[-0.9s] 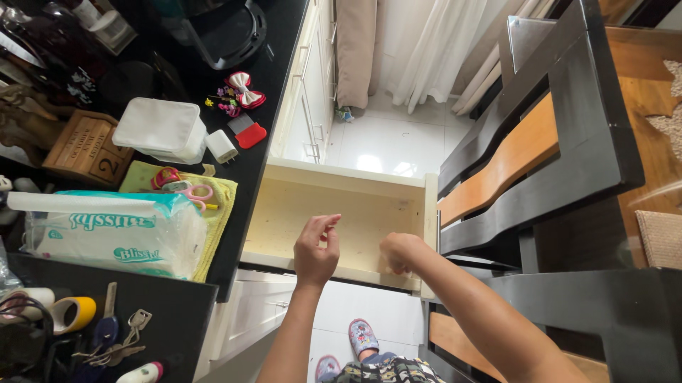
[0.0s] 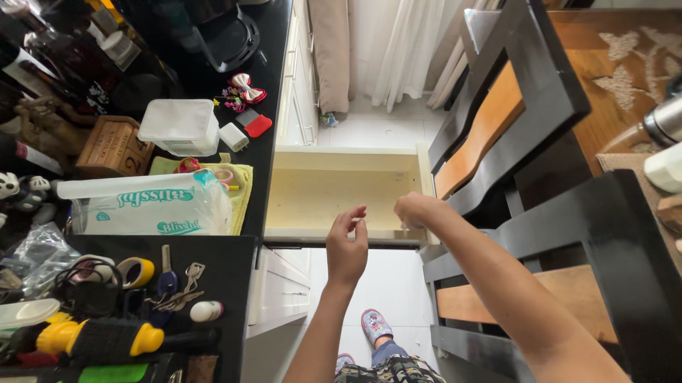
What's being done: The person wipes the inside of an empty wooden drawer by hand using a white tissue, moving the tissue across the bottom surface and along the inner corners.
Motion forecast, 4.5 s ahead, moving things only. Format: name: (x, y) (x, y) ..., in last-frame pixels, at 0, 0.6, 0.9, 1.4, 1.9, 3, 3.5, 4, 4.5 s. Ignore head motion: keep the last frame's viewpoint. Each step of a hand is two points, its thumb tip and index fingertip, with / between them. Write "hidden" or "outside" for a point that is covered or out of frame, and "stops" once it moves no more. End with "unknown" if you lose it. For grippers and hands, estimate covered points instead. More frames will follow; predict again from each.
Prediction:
crumpled white tissue: hidden (413, 264) (444, 290) outside outside hidden outside outside hidden
left hand: (360, 221)/(364, 206) (377, 266)/(379, 248) (397, 285)/(402, 265) (483, 353)/(492, 337) outside outside outside (437, 382)/(437, 354) (355, 324)/(361, 302)
right hand: (408, 225)/(408, 222) (412, 253)/(412, 250) (442, 275)/(442, 273) outside outside outside outside outside (420, 320)/(408, 311)

